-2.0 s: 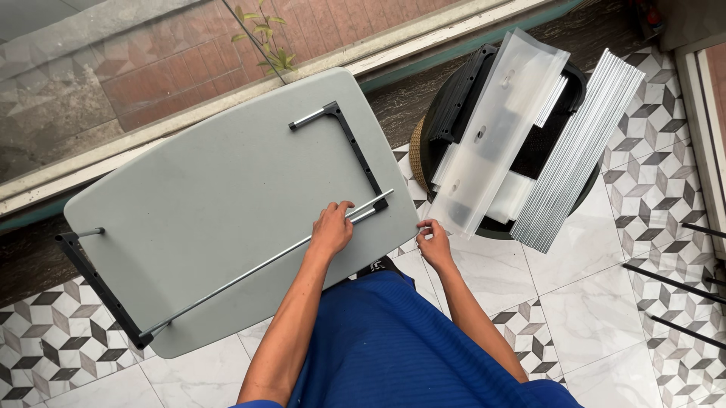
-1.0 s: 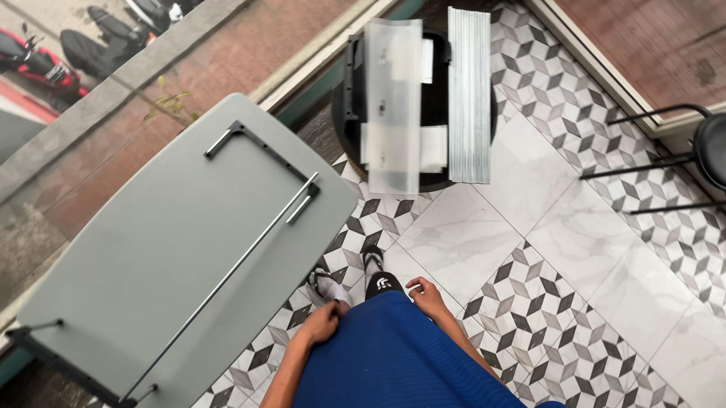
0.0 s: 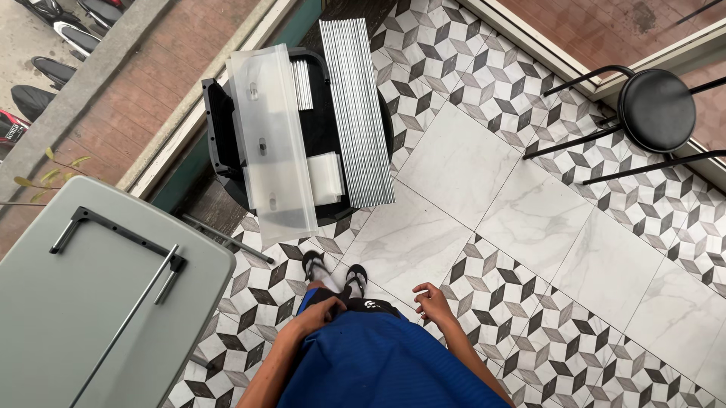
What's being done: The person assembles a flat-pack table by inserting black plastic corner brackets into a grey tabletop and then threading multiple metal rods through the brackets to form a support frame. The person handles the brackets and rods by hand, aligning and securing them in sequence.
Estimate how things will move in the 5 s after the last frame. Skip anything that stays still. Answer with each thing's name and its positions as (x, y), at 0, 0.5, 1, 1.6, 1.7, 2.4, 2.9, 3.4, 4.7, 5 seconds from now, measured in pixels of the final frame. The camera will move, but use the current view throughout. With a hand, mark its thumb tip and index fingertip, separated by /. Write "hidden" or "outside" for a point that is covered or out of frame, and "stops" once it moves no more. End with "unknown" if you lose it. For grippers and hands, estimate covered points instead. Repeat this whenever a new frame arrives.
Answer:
long metal rod: hidden hidden hidden hidden (392, 117) (389, 112) (394, 120) (358, 113) (268, 357) (235, 341)
left hand: (329, 324)/(346, 308) (333, 263)/(339, 249) (327, 266)/(330, 256) (355, 253)/(357, 248) (357, 252)/(358, 247) (360, 251)/(361, 247) (361, 252)/(362, 246) (355, 224)/(355, 213) outside outside
right hand: (417, 298)/(413, 291) (406, 256)/(402, 252) (411, 183)/(410, 182) (402, 175)/(401, 178) (401, 176)/(401, 179) (398, 177)/(400, 177) (407, 171)/(406, 171) (414, 185)/(409, 182) outside outside/(192, 405)

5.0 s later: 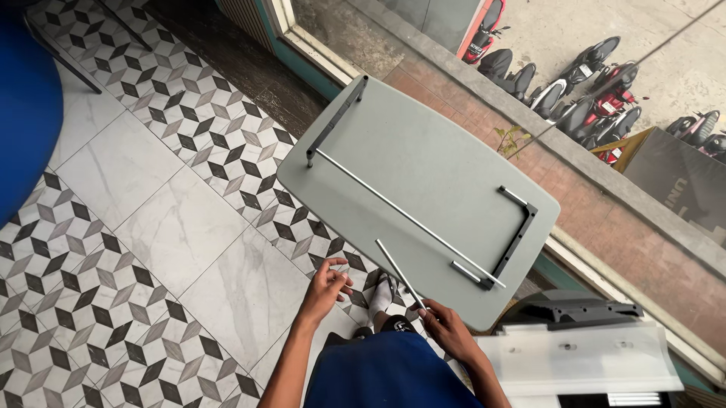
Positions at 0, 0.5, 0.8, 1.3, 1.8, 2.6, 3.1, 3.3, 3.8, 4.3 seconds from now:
black plastic bracket: (338, 116) (338, 116) (347, 104) (354, 105) (351, 93) (348, 97) (343, 100) stops
long metal rod: (411, 218) (411, 218) (411, 218) (411, 218) (441, 250) (429, 256) (425, 251) (424, 249) (426, 268) (423, 266)
long metal rod: (440, 331) (465, 275) (453, 256) (421, 219) (433, 212) (464, 202) stops
left hand: (345, 274)/(346, 262) (335, 181)/(331, 167) (335, 135)/(329, 110) (339, 113)/(341, 91) (336, 98)/(342, 79) (329, 83)/(337, 93) (327, 81)/(336, 102) (329, 80)/(336, 101) (334, 87)/(337, 106) (334, 90)/(337, 108)
right hand: (420, 307)/(413, 312) (437, 237)/(431, 246) (422, 210)/(417, 221) (383, 151)/(382, 161) (374, 134)/(377, 145) (380, 133)/(385, 138) (388, 139)/(382, 126) (391, 138)/(382, 123) (379, 137)/(380, 145) (384, 140)/(383, 132)

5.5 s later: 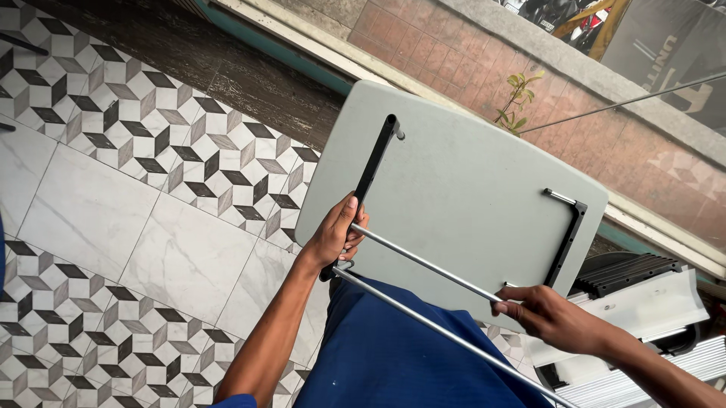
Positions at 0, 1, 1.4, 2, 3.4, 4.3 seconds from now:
black plastic bracket: (363, 188) (367, 191) (352, 175) (352, 175) (368, 151) (376, 171)
long metal rod: (459, 341) (474, 336) (478, 326) (478, 332) (423, 253) (440, 220)
long metal rod: (533, 316) (537, 313) (534, 304) (534, 307) (440, 222) (453, 184)
left hand: (352, 198)/(356, 222) (358, 196)/(366, 219) (341, 186)/(350, 211) (342, 181)/(346, 210) (356, 156)/(352, 176) (418, 255)/(424, 251)
right hand: (499, 306)/(497, 312) (493, 299)/(503, 316) (510, 291)/(525, 320) (505, 299)/(520, 315) (459, 313)/(472, 292) (465, 378)/(471, 364)

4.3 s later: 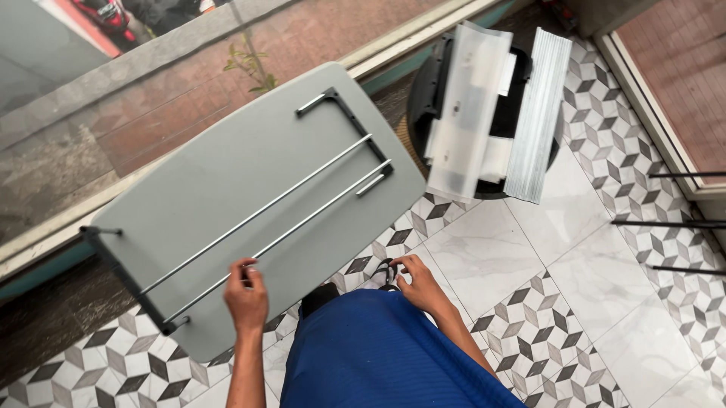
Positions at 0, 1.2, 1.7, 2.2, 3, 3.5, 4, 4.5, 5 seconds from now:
long metal rod: hidden hidden hidden hidden (535, 138) (554, 127) (573, 114) (531, 191) (537, 271)
left hand: (251, 269)/(253, 261) (555, 227)/(554, 226) (559, 194)/(559, 194) (530, 191)/(528, 192) (525, 202)/(523, 203) (528, 205)/(528, 208) (559, 191)/(558, 190) (593, 156)/(565, 143) (537, 294)/(510, 280)
right hand: (396, 277)/(391, 264) (573, 262)/(564, 255) (578, 215)/(571, 212) (554, 185)/(550, 184) (530, 186)/(531, 187) (545, 188)/(543, 187) (587, 193)/(583, 188) (618, 231)/(608, 226) (579, 260)/(568, 253)

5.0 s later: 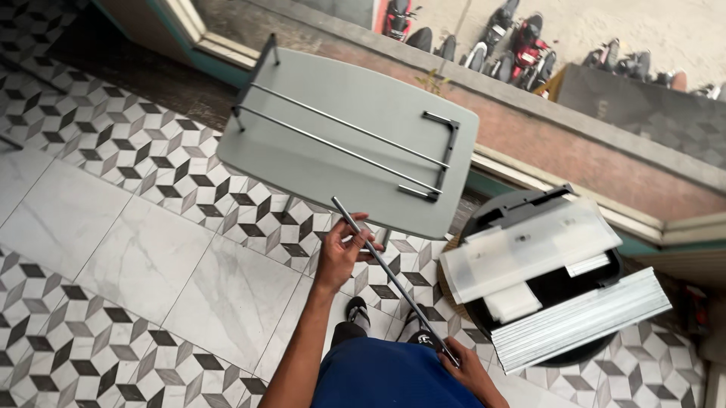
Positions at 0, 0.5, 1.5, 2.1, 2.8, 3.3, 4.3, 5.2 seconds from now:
black plastic bracket: (254, 73) (254, 73) (254, 73) (256, 60) (253, 49) (249, 46) (251, 53) (254, 72)
long metal rod: (338, 150) (338, 150) (338, 150) (338, 150) (316, 131) (327, 139) (325, 147) (348, 154)
long metal rod: (349, 125) (349, 125) (349, 125) (349, 125) (337, 106) (364, 104) (355, 112) (376, 115)
long metal rod: (396, 282) (359, 282) (382, 152) (359, 111) (362, 72) (366, 71) (372, 69) (374, 65)
left hand: (366, 231)/(367, 217) (292, 243)/(297, 234) (258, 100)/(260, 97) (250, 43)/(250, 46) (247, 28)/(257, 33) (242, 24)/(259, 35) (250, 35)/(258, 51) (257, 59)/(264, 68)
right hand: (438, 356)/(440, 346) (342, 277)/(343, 279) (347, 127)/(350, 143) (312, 75)/(319, 88) (299, 43)/(308, 54) (300, 43)/(308, 55) (303, 48)/(310, 56) (304, 50)/(310, 56)

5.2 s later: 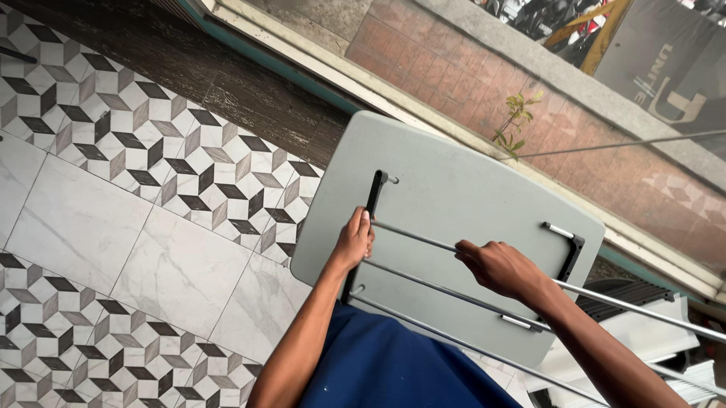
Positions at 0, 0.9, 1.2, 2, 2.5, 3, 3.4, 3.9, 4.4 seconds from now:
black plastic bracket: (363, 231) (358, 223) (358, 224) (332, 205) (339, 201) (354, 193) (356, 189) stops
long metal rod: (482, 352) (458, 352) (455, 353) (462, 316) (426, 287) (435, 283) stops
long metal rod: (528, 322) (499, 333) (495, 336) (488, 286) (448, 261) (453, 254) (454, 252) stops
long metal rod: (547, 280) (540, 309) (539, 315) (511, 252) (459, 233) (465, 223) (466, 221) (474, 223) (474, 223)
left hand: (366, 212)/(374, 222) (361, 198)/(362, 228) (363, 196)/(363, 226) (333, 174)/(341, 200) (345, 167)/(346, 194) (362, 158)/(361, 184) (362, 157)/(362, 171) (405, 231)/(412, 226) (482, 391)/(487, 391)
right hand: (457, 257)/(456, 249) (455, 270)/(471, 283) (451, 269)/(472, 290) (509, 260)/(510, 256) (510, 262)/(510, 248) (483, 292)/(489, 268) (484, 298)/(494, 273) (470, 336)/(486, 318) outside

